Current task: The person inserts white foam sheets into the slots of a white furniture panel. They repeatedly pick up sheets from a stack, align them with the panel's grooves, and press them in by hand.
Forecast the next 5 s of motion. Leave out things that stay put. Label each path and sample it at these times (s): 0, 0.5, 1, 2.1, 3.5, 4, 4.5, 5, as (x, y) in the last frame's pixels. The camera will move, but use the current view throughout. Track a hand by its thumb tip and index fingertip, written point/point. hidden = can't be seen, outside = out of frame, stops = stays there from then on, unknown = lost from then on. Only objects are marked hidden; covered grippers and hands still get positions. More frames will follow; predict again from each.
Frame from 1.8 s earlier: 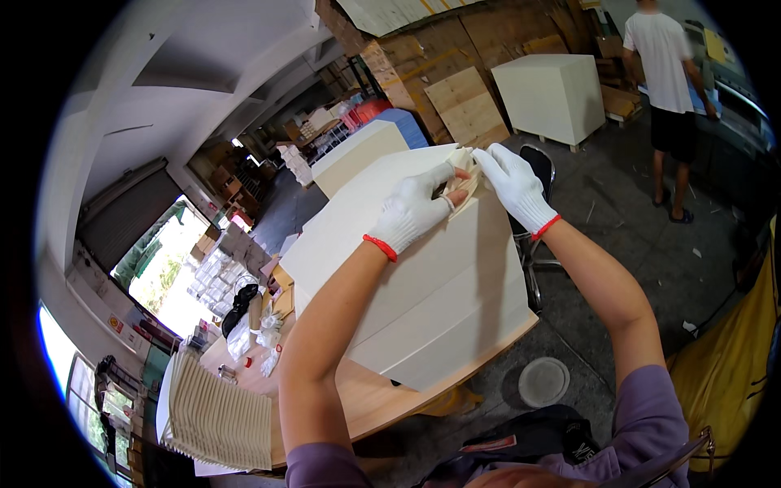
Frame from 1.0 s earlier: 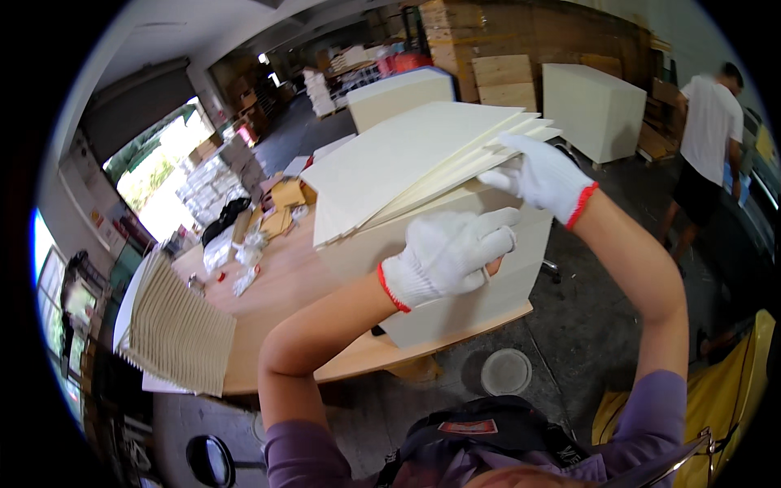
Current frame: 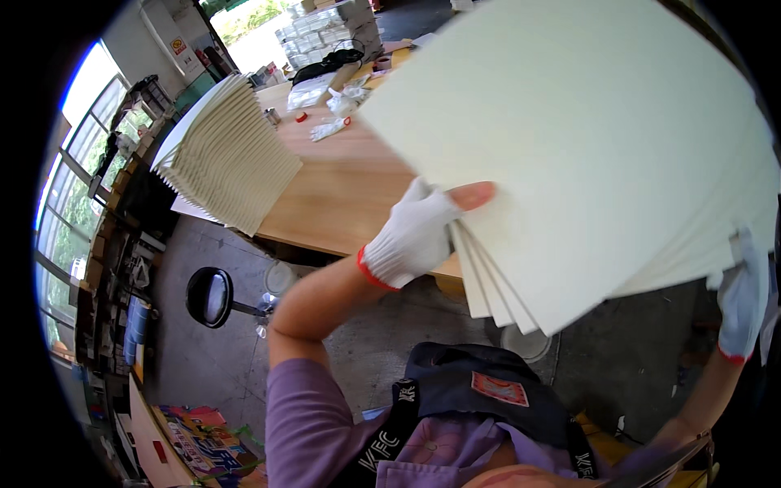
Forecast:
bunch of cream-white sheets: (574, 146) (353, 148) (383, 212) (458, 244) stops
left hand: (452, 223)/(481, 191) (346, 226)/(344, 213) (373, 243)/(373, 242) (658, 144)/(659, 142) (676, 172)/(684, 154) (680, 156)/(687, 150) (680, 155)/(687, 151) (681, 175)/(683, 157)
right hand: (750, 237)/(740, 214) (655, 118)/(651, 64) (698, 234)/(689, 190) (701, 164)/(707, 182) (722, 162)/(703, 171) stops

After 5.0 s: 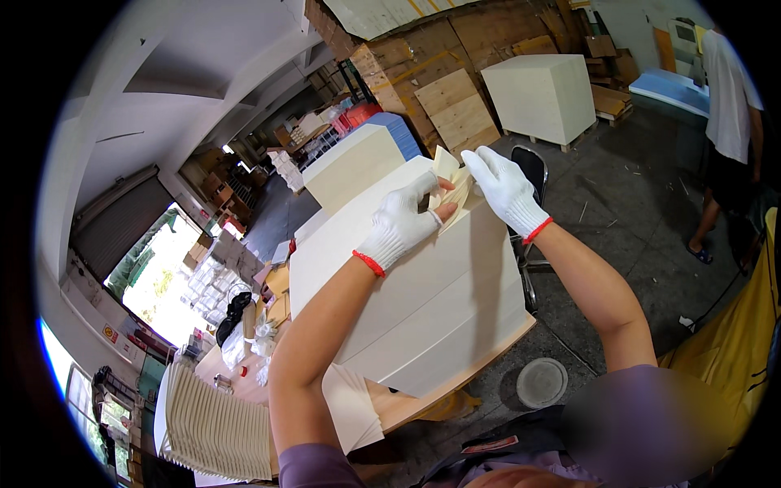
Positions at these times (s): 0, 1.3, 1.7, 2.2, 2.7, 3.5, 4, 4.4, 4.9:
right hand: (468, 152)/(478, 173) (471, 155)/(478, 174) (469, 155)/(480, 177) (470, 156)/(480, 177) (472, 156)/(481, 174) (472, 157)/(480, 175) (486, 152)/(494, 169) (474, 189)/(498, 185) (469, 157)/(478, 179)

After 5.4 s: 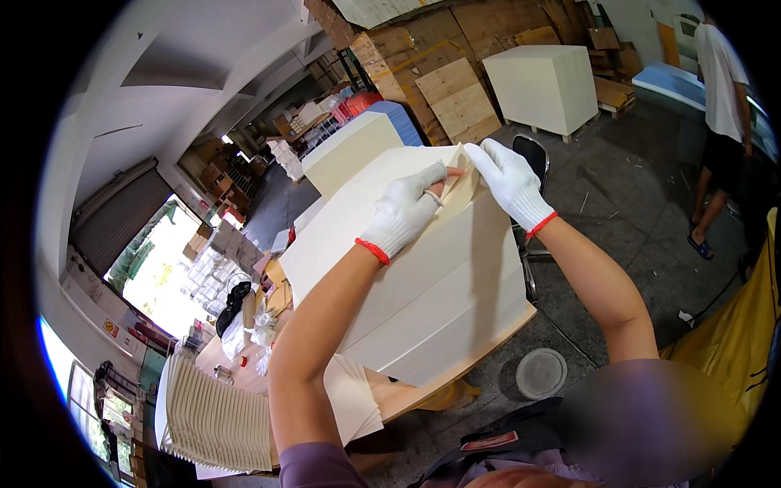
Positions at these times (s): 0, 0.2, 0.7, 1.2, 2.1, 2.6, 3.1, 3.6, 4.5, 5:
right hand: (470, 146)/(481, 167) (471, 146)/(481, 165) (472, 146)/(483, 165) (472, 147)/(482, 166) (477, 178)/(498, 176) (473, 149)/(481, 169) stops

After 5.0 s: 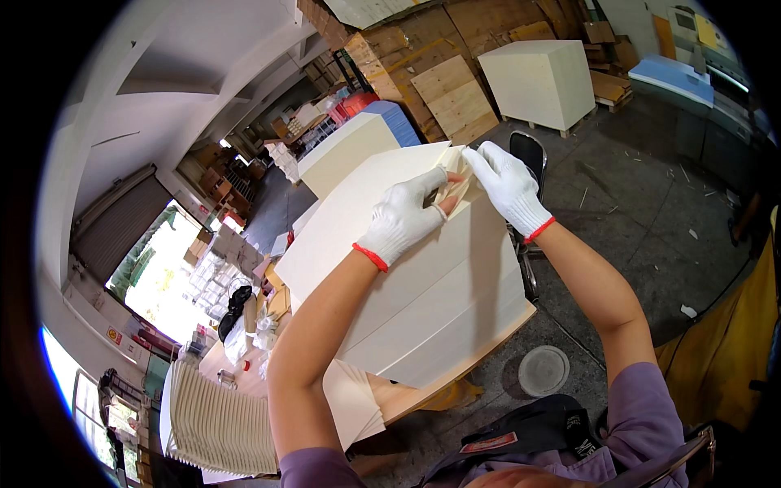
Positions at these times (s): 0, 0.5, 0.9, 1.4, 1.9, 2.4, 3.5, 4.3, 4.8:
bunch of cream-white sheets: (360, 211) (350, 221) (362, 222) (404, 256) (276, 350) (301, 394) (351, 403) stops
bunch of cream-white sheets: hidden hidden hidden hidden hidden hidden (375, 245) (367, 218) (364, 221)
left hand: (451, 204)/(455, 181) (435, 206)/(431, 162) (421, 320)/(413, 281) (318, 321)/(363, 306) (281, 413)/(284, 396) (337, 433)/(333, 430) (282, 408)/(264, 394) (429, 202)/(434, 190) (445, 206)/(441, 178)
right hand: (465, 152)/(480, 168) (435, 158)/(426, 166) (431, 189)/(428, 193) (529, 178)/(518, 184) (361, 300)/(339, 277) (353, 409)/(365, 404) (444, 395)/(445, 401) (441, 165)/(465, 164) (463, 147)/(469, 168)

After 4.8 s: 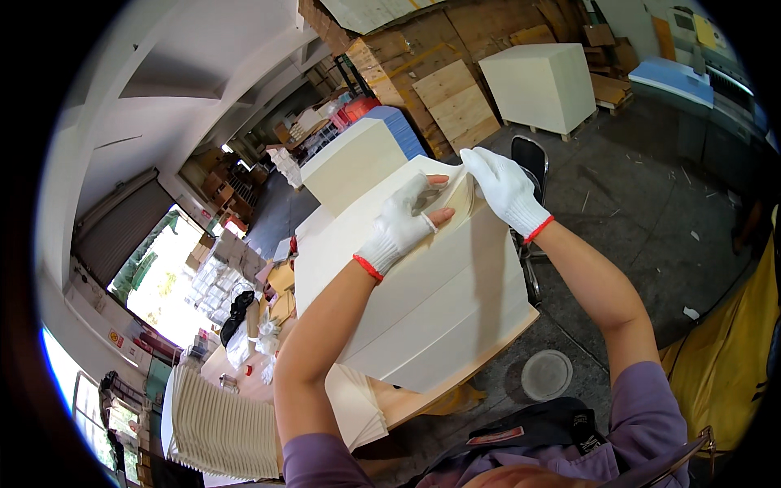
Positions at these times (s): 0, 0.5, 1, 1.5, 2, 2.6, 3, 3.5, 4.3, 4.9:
left hand: (450, 210)/(445, 183) (447, 212)/(446, 189) (441, 203)/(443, 187) (451, 210)/(444, 193) (454, 211)/(448, 195) (441, 197)/(442, 161) (456, 207)/(449, 183) (448, 201)/(448, 178) (442, 200)/(450, 184) (451, 204)/(452, 194)
right hand: (467, 151)/(474, 172) (466, 154)/(474, 173) (463, 157)/(477, 176) (467, 156)/(478, 175) (467, 155)/(479, 176) (468, 162)/(480, 177) (469, 158)/(479, 175) (466, 158)/(479, 177) (473, 171)/(500, 182) (468, 159)/(480, 179)

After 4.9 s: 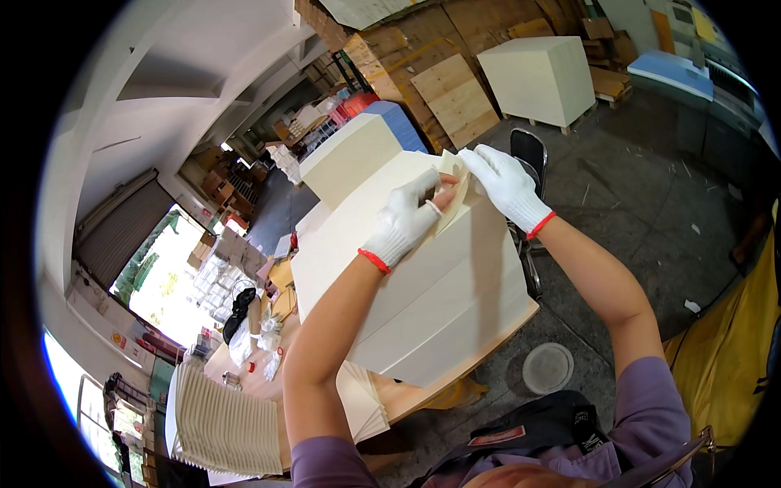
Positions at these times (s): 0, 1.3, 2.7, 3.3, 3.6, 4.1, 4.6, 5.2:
left hand: (448, 198)/(449, 187) (444, 213)/(453, 182) (450, 205)/(449, 187) (450, 204)/(449, 190) (457, 207)/(452, 190) (446, 201)/(451, 189) (450, 215)/(458, 188) (450, 201)/(450, 182)
right hand: (465, 153)/(477, 173) (480, 170)/(505, 180) (465, 161)/(476, 173) (466, 161)/(480, 174) (468, 161)/(483, 175) (467, 160)/(480, 176) (485, 155)/(496, 171) (468, 179)/(473, 174)

